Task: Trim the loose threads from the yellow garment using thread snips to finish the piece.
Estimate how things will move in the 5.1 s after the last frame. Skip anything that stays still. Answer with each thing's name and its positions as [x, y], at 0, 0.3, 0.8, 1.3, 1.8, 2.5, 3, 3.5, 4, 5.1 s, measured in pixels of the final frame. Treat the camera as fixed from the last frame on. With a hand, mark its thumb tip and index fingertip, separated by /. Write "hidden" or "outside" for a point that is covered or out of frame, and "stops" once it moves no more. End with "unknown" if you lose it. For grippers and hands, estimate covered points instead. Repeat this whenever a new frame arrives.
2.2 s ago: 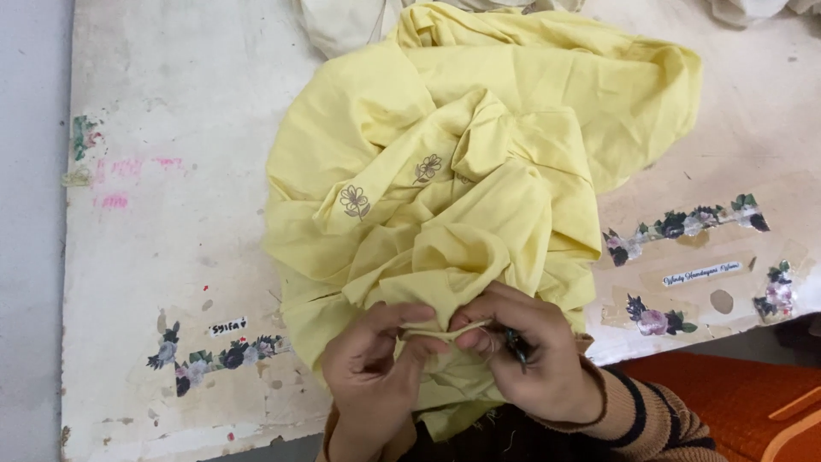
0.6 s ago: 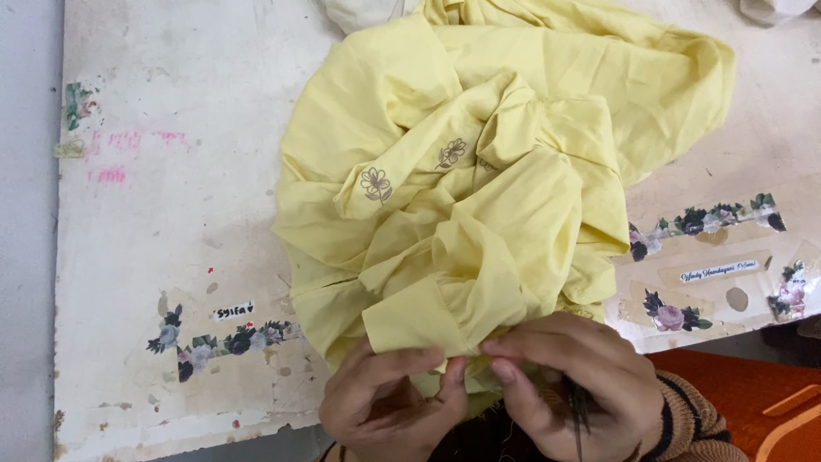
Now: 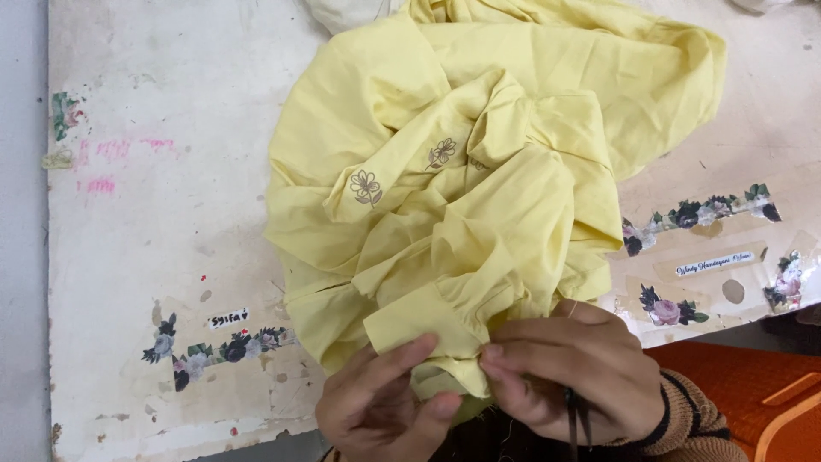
yellow embroidered garment: [455, 199] [461, 196] [447, 191] [445, 196] [448, 198] [454, 199] [460, 199] [457, 198] [455, 204] [475, 201]
thread snips with teal handle: [576, 413] [569, 429] [532, 396] [562, 357] [608, 350] [594, 388] [623, 433] [590, 348] [585, 357] hidden
left hand: [452, 389]/[423, 340] [457, 364]/[432, 354] [478, 377]/[451, 326] [461, 375]/[432, 333] [465, 372]/[440, 335] [478, 376]/[415, 313] [472, 365]/[441, 342] [454, 367]/[437, 344] [440, 358]/[437, 336] [398, 346]/[398, 289]
right hand: [486, 359]/[494, 349] [489, 372]/[489, 355] [477, 367]/[471, 352] [561, 374]/[542, 325] [525, 386]/[523, 353] [519, 354]/[519, 337] [537, 409]/[555, 379] [554, 353]/[533, 336] [524, 363]/[518, 348] outside/[450, 431]

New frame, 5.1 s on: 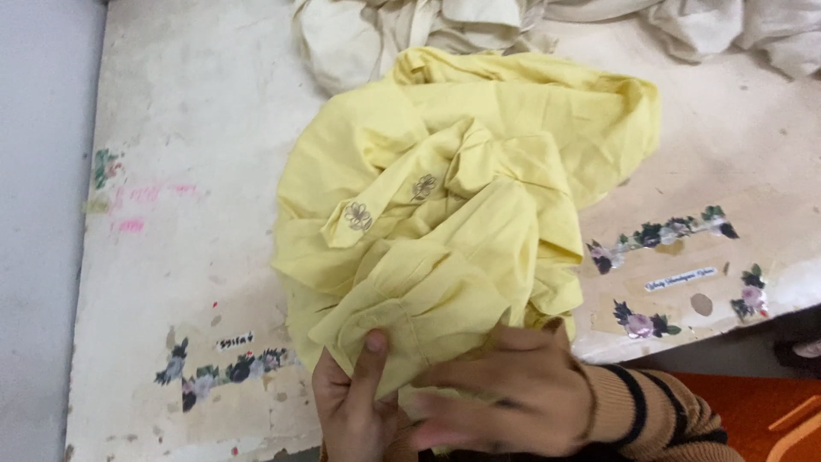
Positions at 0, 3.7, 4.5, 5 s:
yellow embroidered garment: [436, 218] [385, 190] [418, 215] [412, 228]
left hand: [377, 337]/[380, 296] [75, 183]/[66, 168] [318, 234]/[325, 206] [379, 349]/[355, 279]

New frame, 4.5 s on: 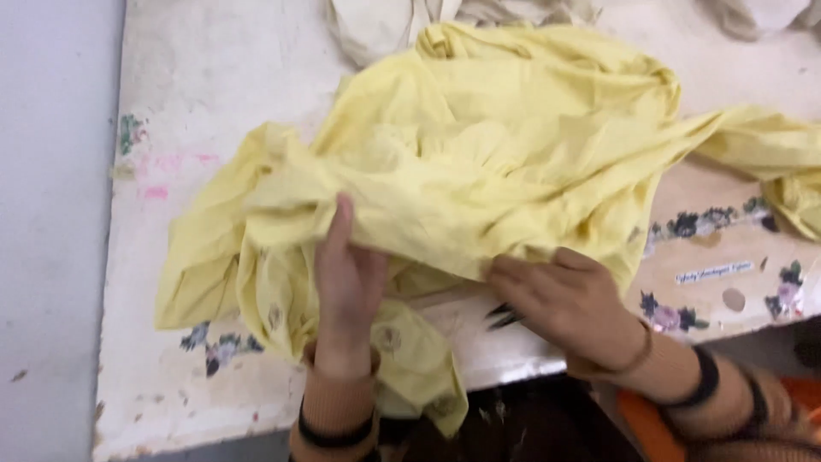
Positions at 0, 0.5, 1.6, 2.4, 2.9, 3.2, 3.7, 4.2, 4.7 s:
thread snips with teal handle: [507, 313] hidden [543, 362] [629, 397] [584, 403] [698, 222] [554, 313] [570, 359] [590, 349]
left hand: [349, 201]/[355, 174] [408, 315]/[385, 247] [437, 311]/[443, 256] [439, 333]/[403, 267] [466, 334]/[442, 277] [370, 334]/[360, 302] [439, 334]/[398, 295] [444, 338]/[418, 298] [488, 341]/[498, 326]
right hand: [490, 288]/[481, 281] [456, 360]/[468, 338] [499, 347]/[509, 326] [533, 357]/[543, 345] [532, 372]/[518, 369] [676, 224]/[639, 211] [537, 321]/[525, 307] [522, 375]/[529, 339] [540, 323]/[521, 343]

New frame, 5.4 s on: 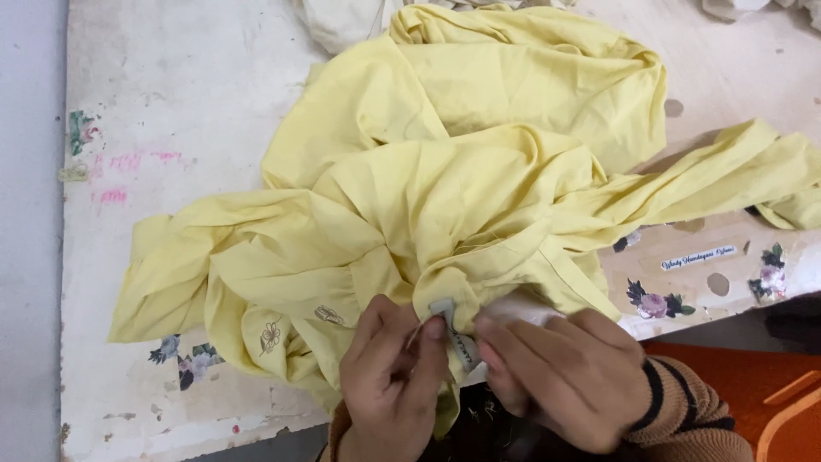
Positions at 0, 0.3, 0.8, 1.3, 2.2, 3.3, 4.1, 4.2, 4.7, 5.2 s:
yellow embroidered garment: [430, 193] [426, 202] [433, 187] [441, 202] [425, 119] [460, 132] [459, 133] [457, 135] [446, 167] [435, 174]
thread snips with teal handle: [572, 374] [561, 375] [551, 343] [545, 127] [500, 157] [659, 231] [634, 202] [582, 178] [513, 230] [583, 263]
left hand: [438, 325]/[443, 314] [445, 321]/[447, 316] [442, 278]/[438, 260] [402, 176]/[424, 172] [413, 182]/[431, 191] [477, 205]/[488, 201] [464, 228]/[485, 221] [446, 231]/[468, 238] [409, 206]/[440, 230] [390, 253]/[395, 271]
right hand: [470, 351]/[488, 333] [497, 312]/[493, 308] [487, 267]/[455, 261] [591, 136]/[518, 63] [504, 147]/[498, 134] [551, 187]/[539, 184] [548, 276]/[554, 155] [631, 224]/[543, 135] [447, 267]/[427, 171] [470, 321]/[466, 259]

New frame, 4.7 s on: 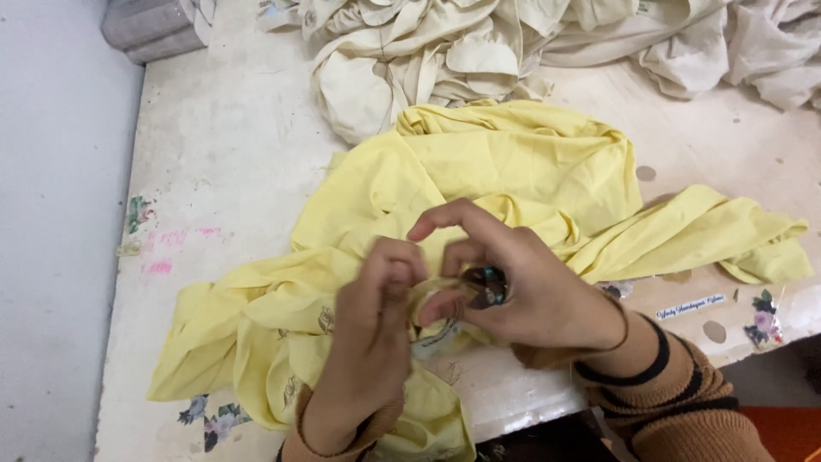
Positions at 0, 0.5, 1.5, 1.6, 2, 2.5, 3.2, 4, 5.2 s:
yellow embroidered garment: [430, 237] [418, 244] [439, 226] [441, 220] [430, 220] [428, 222] [424, 218] [430, 224] [402, 233]
thread snips with teal handle: [485, 282] [528, 304] [557, 255] [588, 253] [480, 274] [545, 245] [464, 252] [536, 260] [481, 257]
left hand: [402, 268]/[427, 284] [389, 302]/[393, 316] [451, 286]/[445, 264] [441, 281]/[436, 262] [419, 276]/[417, 265] [418, 277]/[415, 267] [423, 272]/[419, 260] [438, 286]/[438, 270] [421, 308]/[423, 304]
right hand: [438, 315]/[416, 241] [450, 353]/[444, 304] [480, 262]/[478, 258] [489, 268]/[492, 250] [506, 249]/[487, 252] [560, 229]/[520, 243] [474, 254]/[472, 230] [475, 265]/[478, 237] [481, 263]/[472, 234]

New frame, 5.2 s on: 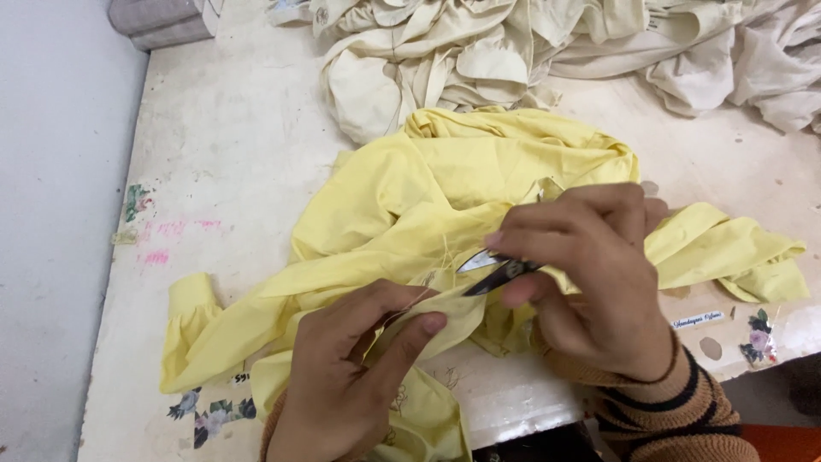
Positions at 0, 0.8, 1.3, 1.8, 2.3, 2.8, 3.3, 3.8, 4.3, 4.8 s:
yellow embroidered garment: [423, 237] [422, 235] [413, 238] [422, 257] [429, 276] [453, 292] [439, 290] [457, 267] [442, 268] [441, 262]
thread snips with teal handle: [503, 267] [580, 379] [500, 320] [482, 410] [516, 293] [455, 237] [486, 324] [561, 377] [519, 358] [511, 329]
left hand: [439, 315]/[440, 311] [400, 315]/[379, 361] [413, 350]/[397, 379] [416, 383]/[385, 339] [409, 302]/[396, 292] [427, 261]/[409, 243] [384, 269]/[403, 253] [432, 311]/[430, 311] [430, 326]/[422, 322] [430, 330]/[421, 327]
right hand: [502, 272]/[495, 243] [549, 448]/[526, 411] [497, 336]/[483, 304] [440, 349]/[441, 349] [465, 361]/[470, 267] [452, 230]/[445, 215] [436, 282]/[434, 263] [483, 333]/[491, 328] [536, 399]/[506, 311] [506, 322]/[493, 312]

